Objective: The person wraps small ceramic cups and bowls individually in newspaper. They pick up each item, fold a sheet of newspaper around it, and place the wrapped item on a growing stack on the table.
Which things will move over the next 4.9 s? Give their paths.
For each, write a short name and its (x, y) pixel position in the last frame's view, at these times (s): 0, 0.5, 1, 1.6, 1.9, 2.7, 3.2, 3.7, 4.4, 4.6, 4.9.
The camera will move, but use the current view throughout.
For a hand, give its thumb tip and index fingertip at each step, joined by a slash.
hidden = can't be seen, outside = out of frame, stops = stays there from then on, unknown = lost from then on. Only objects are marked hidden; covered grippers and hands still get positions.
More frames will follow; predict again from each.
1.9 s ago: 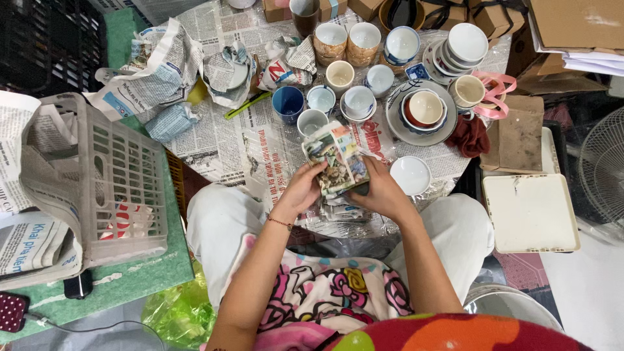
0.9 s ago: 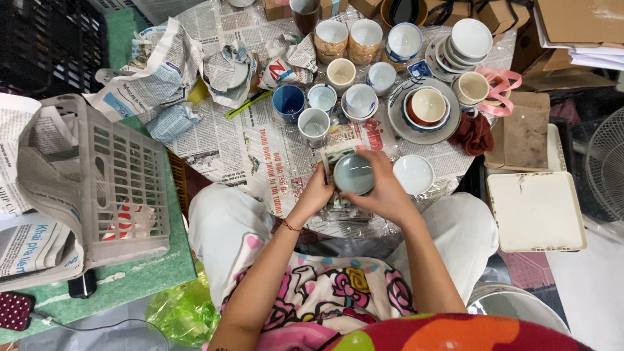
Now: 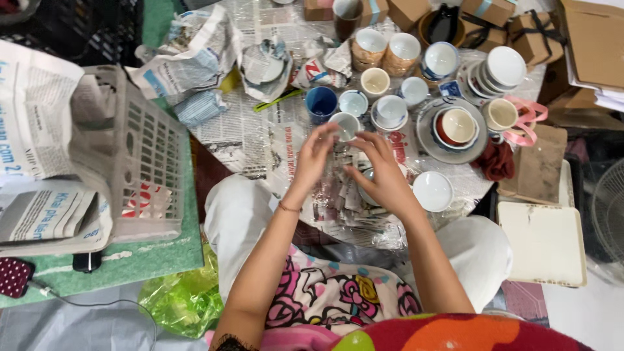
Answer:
newspaper sheet with red masthead: (323, 64) (306, 68) (311, 62) (305, 53) (327, 130) (364, 158) (361, 177) (366, 189) (313, 113) (239, 88) (249, 90)
wide cream ceramic cup with handles: hidden hidden hidden hidden hidden hidden (354, 155) (383, 165) (415, 129) (381, 63) (332, 42)
left hand: (332, 135)/(337, 123) (279, 120)/(287, 107) (280, 121)/(284, 110) (282, 116)/(288, 105) (300, 129)/(324, 126) (321, 150)/(341, 154) (312, 147)/(334, 150) (333, 158)/(346, 145) (266, 129)/(281, 124) (229, 134)/(242, 117) (240, 129)/(253, 112)
right hand: (345, 171)/(350, 143) (321, 79)/(318, 63) (321, 82)/(323, 71) (316, 85)/(325, 75) (345, 162)/(339, 150) (404, 170)/(418, 163) (388, 175)/(392, 159) (398, 167)/(402, 149) (447, 123)/(444, 114) (409, 65)/(409, 69) (353, 37)/(357, 32)

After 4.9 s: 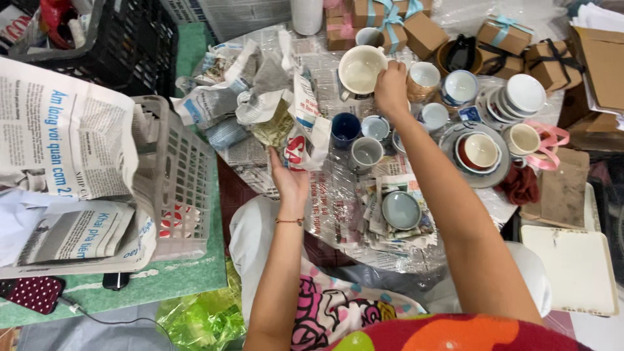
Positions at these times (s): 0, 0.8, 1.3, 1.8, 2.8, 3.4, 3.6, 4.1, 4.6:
newspaper sheet with red masthead: (283, 112) (307, 114) (361, 123) (448, 178) (420, 208) (401, 206) (386, 202) (388, 200) (381, 176)
wide cream ceramic cup with handles: (362, 70) (352, 87) (360, 91) (372, 96) stops
left hand: (272, 148)/(284, 133) (282, 139)/(295, 127) (316, 142)/(314, 132) (392, 200)/(413, 173) (311, 156)/(309, 148) (349, 190)/(340, 164) (334, 188)/(358, 173) (345, 195)/(365, 188) (330, 183)/(341, 167)
right hand: (383, 66)/(387, 62) (368, 89)/(372, 78) (421, 102)/(400, 98) (450, 205)/(462, 187) (524, 195)/(519, 188) (480, 276)/(448, 205) (402, 269)/(398, 208) (456, 231)/(491, 185) (439, 227)/(448, 186)

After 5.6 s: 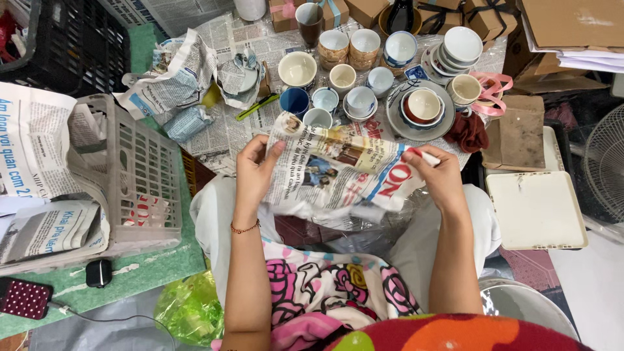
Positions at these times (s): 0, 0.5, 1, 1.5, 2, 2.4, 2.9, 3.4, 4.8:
newspaper sheet with red masthead: (341, 171) (343, 172) (345, 169) (365, 152) (345, 166) (348, 199) (369, 144) (361, 137) (351, 173)
left hand: (284, 144)/(281, 145) (278, 141)/(285, 137) (270, 134)/(273, 143) (310, 160)/(286, 118) (307, 186)/(304, 143) (294, 159)/(295, 127) (312, 161)/(301, 123) (318, 170)/(312, 137) (307, 151)/(300, 143)
right hand: (406, 155)/(405, 155) (406, 147)/(408, 143) (419, 146)/(421, 151) (456, 136)/(445, 141) (397, 178)/(408, 134) (393, 178)/(385, 156) (405, 148)/(423, 132) (388, 164)/(396, 140) (396, 152)/(407, 142)

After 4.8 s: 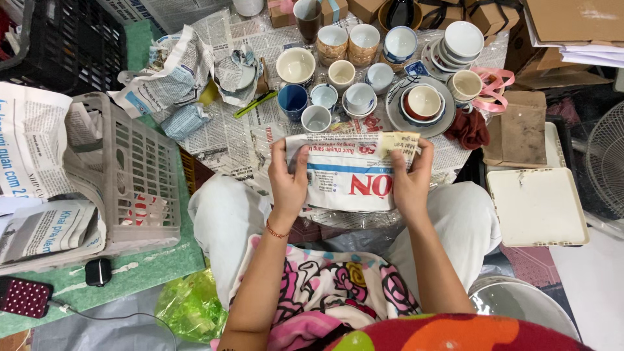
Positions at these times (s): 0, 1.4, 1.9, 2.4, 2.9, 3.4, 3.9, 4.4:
small gray-green ceramic dish: hidden hidden hidden (348, 159) (356, 168) (362, 176) (368, 182) (350, 173)
newspaper sheet with red masthead: (351, 172) (349, 155) (349, 177) (357, 193) (328, 149) (338, 169) (348, 158) (348, 150)
left hand: (305, 150)/(298, 141) (337, 176)/(330, 168) (335, 176)/(335, 167) (314, 174)/(326, 169) (294, 145)/(295, 132) (326, 155)/(329, 153) (339, 154)/(340, 145) (342, 146)/(344, 126)
right hand: (396, 150)/(407, 140) (365, 182)/(389, 131) (360, 186)/(360, 170) (392, 186)/(389, 192) (387, 167)/(379, 176) (354, 198)/(359, 154) (376, 174)/(388, 137) (337, 189)/(358, 152)

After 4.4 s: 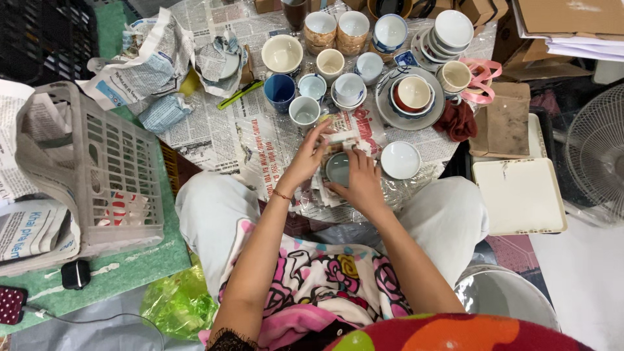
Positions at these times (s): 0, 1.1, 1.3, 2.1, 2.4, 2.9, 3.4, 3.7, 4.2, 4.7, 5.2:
crumpled newspaper piece with blue patch: (221, 63) (221, 63) (221, 63) (221, 63) (221, 72) (221, 72) (223, 109) (243, 112) (287, 140) (302, 150) (317, 162)
small white ceramic saucer: hidden hidden hidden hidden hidden hidden (191, 122) (238, 140) (374, 150) (396, 155) (393, 151)
left hand: (330, 142)/(332, 120) (338, 207)/(332, 142) (342, 205)/(332, 136) (244, 117)/(237, 100) (209, 124)/(213, 111) (217, 129)/(221, 123) (201, 117)/(219, 108) (230, 121)/(247, 111) (265, 127)/(279, 121) (297, 139)/(296, 128) (309, 146)/(307, 133)
right hand: (326, 186)/(347, 147) (330, 192)/(345, 150) (333, 191)/(354, 140) (252, 121)/(244, 92) (234, 100)/(220, 80) (229, 86)/(229, 83) (243, 138)/(234, 133) (300, 163)/(283, 149) (390, 179)/(391, 167) (391, 173)/(393, 170) (389, 168)/(400, 154)

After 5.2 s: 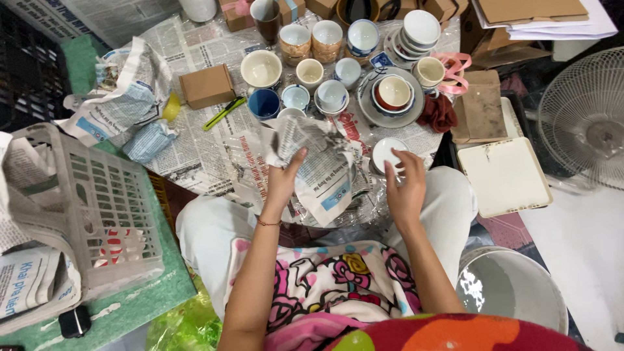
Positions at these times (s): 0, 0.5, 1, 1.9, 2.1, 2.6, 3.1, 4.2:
crumpled newspaper piece with blue patch: (312, 166) (337, 182) (339, 175) (330, 187) (334, 187) (316, 192) (324, 187) (335, 178)
left hand: (304, 151)/(300, 139) (326, 178)/(323, 153) (321, 190)/(321, 171) (302, 166)/(309, 160) (298, 165)/(306, 165) (256, 147)/(297, 161) (304, 170)/(298, 138) (302, 153)/(285, 136)
right hand: (385, 164)/(394, 149) (350, 157)/(357, 133) (372, 163)/(375, 143) (393, 173)/(380, 162) (396, 165)/(379, 157) (378, 181)/(373, 165) (366, 192)/(369, 165) (382, 164)/(378, 174)

